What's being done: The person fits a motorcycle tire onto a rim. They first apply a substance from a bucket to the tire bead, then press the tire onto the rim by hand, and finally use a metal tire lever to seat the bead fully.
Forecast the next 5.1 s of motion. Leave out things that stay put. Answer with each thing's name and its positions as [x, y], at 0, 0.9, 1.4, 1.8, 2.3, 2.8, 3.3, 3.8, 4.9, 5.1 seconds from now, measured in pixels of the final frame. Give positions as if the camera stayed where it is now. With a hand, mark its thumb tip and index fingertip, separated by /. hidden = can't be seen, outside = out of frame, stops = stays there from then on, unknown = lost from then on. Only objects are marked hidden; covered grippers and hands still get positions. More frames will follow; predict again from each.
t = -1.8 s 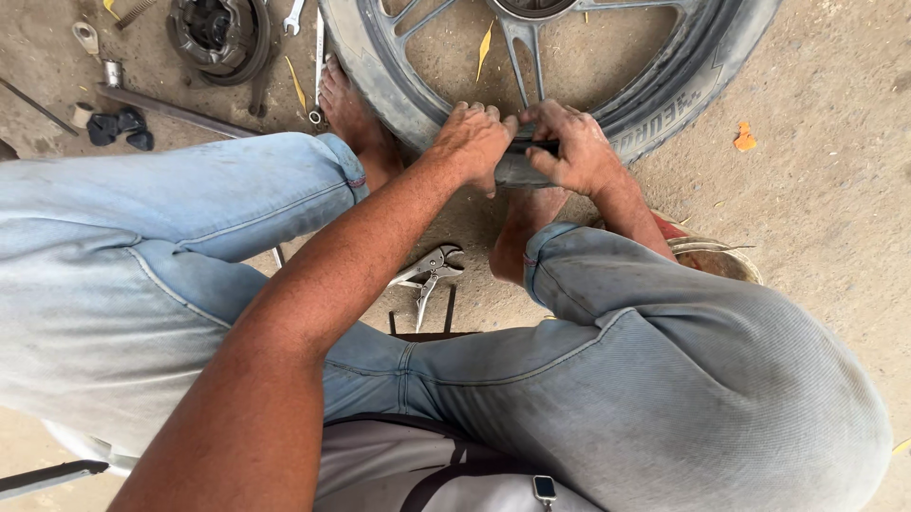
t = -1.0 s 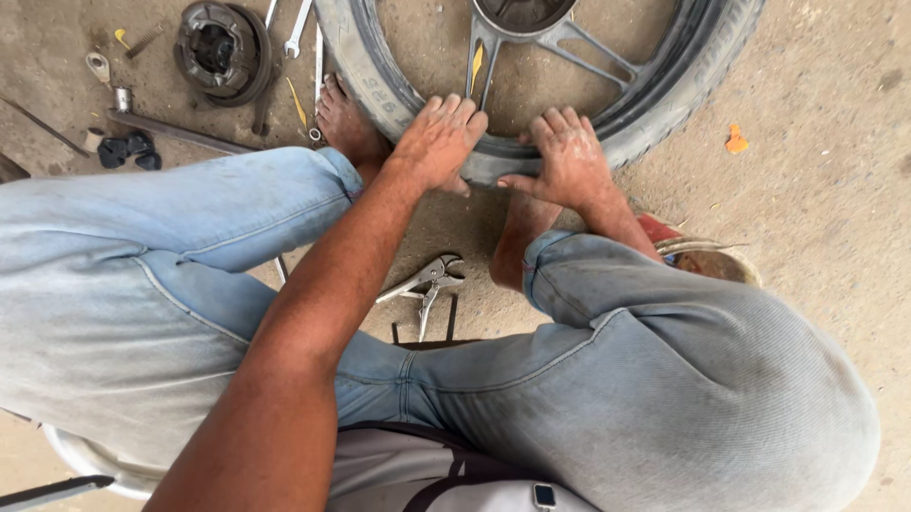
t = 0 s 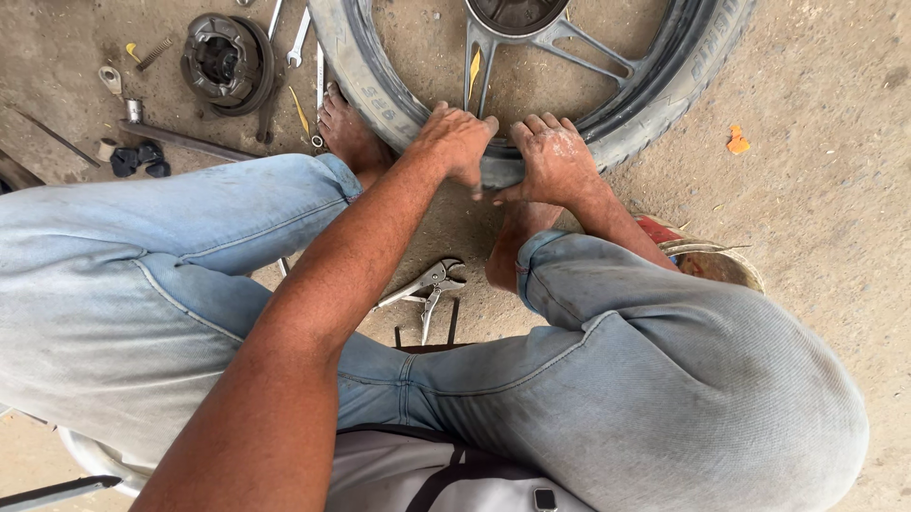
motorcycle wheel with grey tire: [524, 60] [538, 69] [532, 79] [537, 82] [539, 72] [533, 80] [540, 71] [538, 75] [520, 96] [511, 95]
left hand: [482, 190]/[484, 136] [440, 137]/[431, 92] [460, 200]/[466, 129] [470, 206]/[470, 134] [460, 205]/[465, 142] [456, 205]/[455, 145] [460, 199]/[476, 155] [479, 209]/[476, 161] [470, 109]/[456, 108] [463, 102]/[448, 90]
right hand: [500, 210]/[520, 133] [529, 131]/[551, 99] [528, 143]/[553, 134] [537, 139]/[566, 139] [516, 166]/[551, 147] [507, 207]/[536, 157] [511, 203]/[537, 155] [513, 203]/[540, 161] [520, 157]/[543, 136] [518, 204]/[541, 143]

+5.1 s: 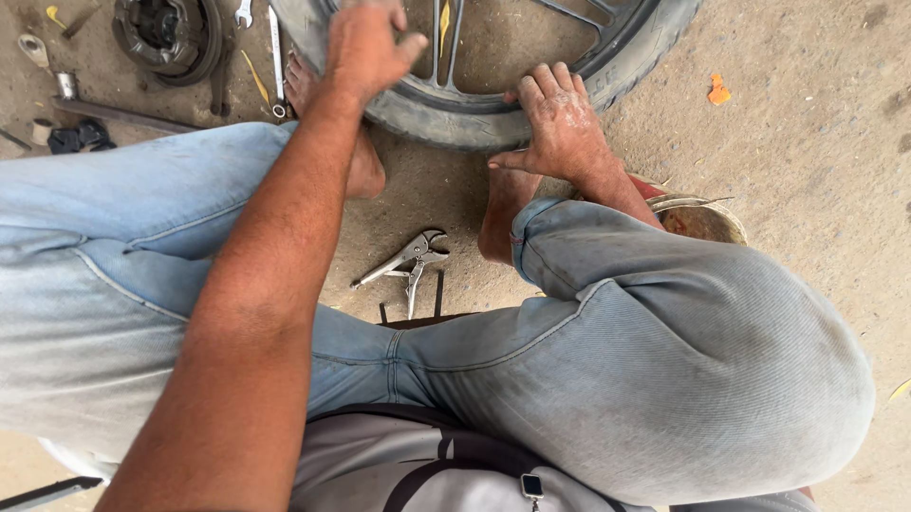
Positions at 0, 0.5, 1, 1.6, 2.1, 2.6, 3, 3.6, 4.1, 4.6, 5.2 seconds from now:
motorcycle wheel with grey tire: [481, 43] [494, 32] [487, 33] [510, 61] [473, 47] [432, 32] [397, 19] outside outside stops
red and yellow bucket: [690, 216] [690, 216] [690, 216] [690, 216] [690, 216] [690, 216] [667, 276] [781, 222] stops
metal tire lever: hidden hidden hidden hidden hidden hidden [560, 309] [582, 290] [602, 232] [635, 137] [560, 176]
left hand: [431, 54]/[414, 42] [464, 169]/[463, 95] [473, 166]/[469, 100] [471, 139]/[471, 90] unknown
right hand: [495, 161]/[515, 93] [482, 167]/[503, 88] [481, 155]/[501, 94] [484, 134]/[499, 84] [674, 135]/[682, 142] [731, 294]/[761, 303] [666, 300]/[662, 297] [562, 288]/[572, 294] [602, 265]/[603, 264] [585, 203]/[567, 206] [543, 177]/[531, 191]

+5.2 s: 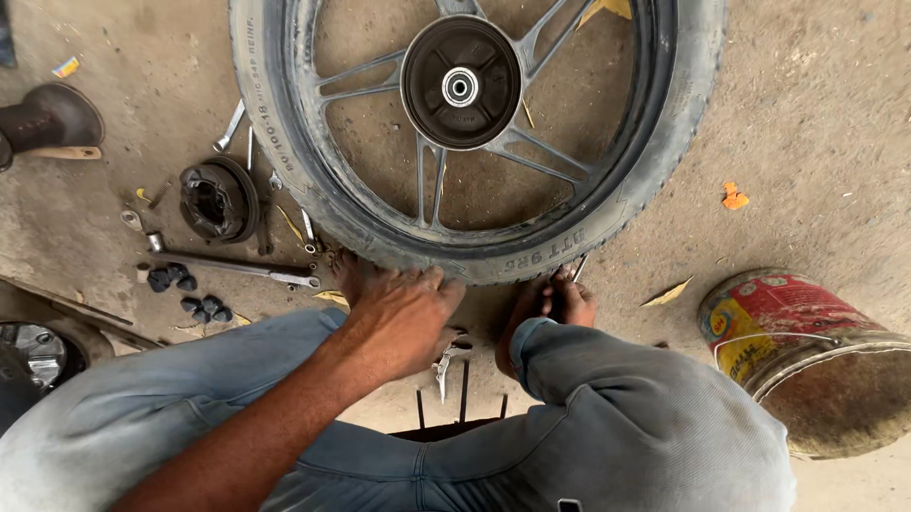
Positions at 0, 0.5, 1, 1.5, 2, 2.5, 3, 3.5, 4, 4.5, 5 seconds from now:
motorcycle wheel with grey tire: [463, 88] [463, 88] [463, 88] [450, 101] [440, 172] [426, 184] [426, 206] [437, 203] [446, 226] [453, 220] [454, 231]
metal tire lever: [575, 273] [572, 285] [575, 279] [532, 269] [494, 252] [458, 241] [455, 246] [444, 282] [478, 244] [452, 236] [453, 239]
left hand: [450, 339]/[450, 291] [504, 373]/[501, 312] [481, 424]/[472, 387] [422, 274]/[437, 235] [438, 263]/[444, 243] [436, 279]/[438, 245] [443, 275]/[444, 246] [459, 280]/[442, 236] [485, 282]/[480, 250] [481, 291]/[473, 277] [476, 284]/[473, 277]
right hand: [560, 269]/[549, 283] [556, 271]/[543, 296] [554, 275]/[542, 280] [539, 298]/[532, 302] [517, 255]/[539, 249] [488, 231]/[490, 202] [481, 234]/[489, 220] [428, 329]/[448, 319] [501, 275]/[519, 274] [494, 256]/[506, 259] [490, 265]/[507, 268]

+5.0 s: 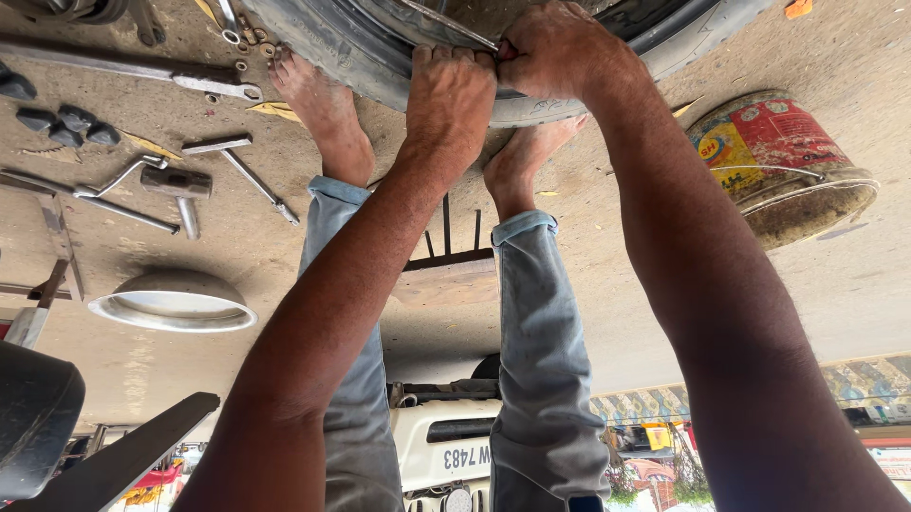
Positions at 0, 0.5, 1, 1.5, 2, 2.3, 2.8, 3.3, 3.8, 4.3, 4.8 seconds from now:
motorcycle wheel with grey tire: [498, 31] [498, 30] [504, 29] [501, 34] [508, 26] [514, 15] [503, 32] [485, 54] [501, 32] [495, 25] [500, 56]
metal tire lever: [458, 27] [505, 26] [474, 14] [473, 25] [465, 9] [476, 1] [474, 18] [519, 68] [483, 62] [454, 100] [446, 123]
left hand: [473, 91]/[470, 81] [427, 91]/[434, 57] [442, 93]/[426, 71] [410, 87]/[398, 64] [401, 103]/[396, 77] [392, 107]/[385, 74] [394, 93]/[394, 59] [412, 85]/[411, 62] [407, 82]/[430, 39] [425, 112]/[450, 74] [415, 105]/[446, 56]
right hand: [500, 68]/[518, 73] [557, 64]/[569, 58] [476, 66]/[486, 74] [506, 77]/[527, 86] [464, 65]/[470, 75] [468, 63]/[471, 76] [458, 52]/[458, 64] [544, 77]/[558, 64] [511, 60]/[531, 31] [439, 145]/[462, 130] [413, 165]/[413, 153]

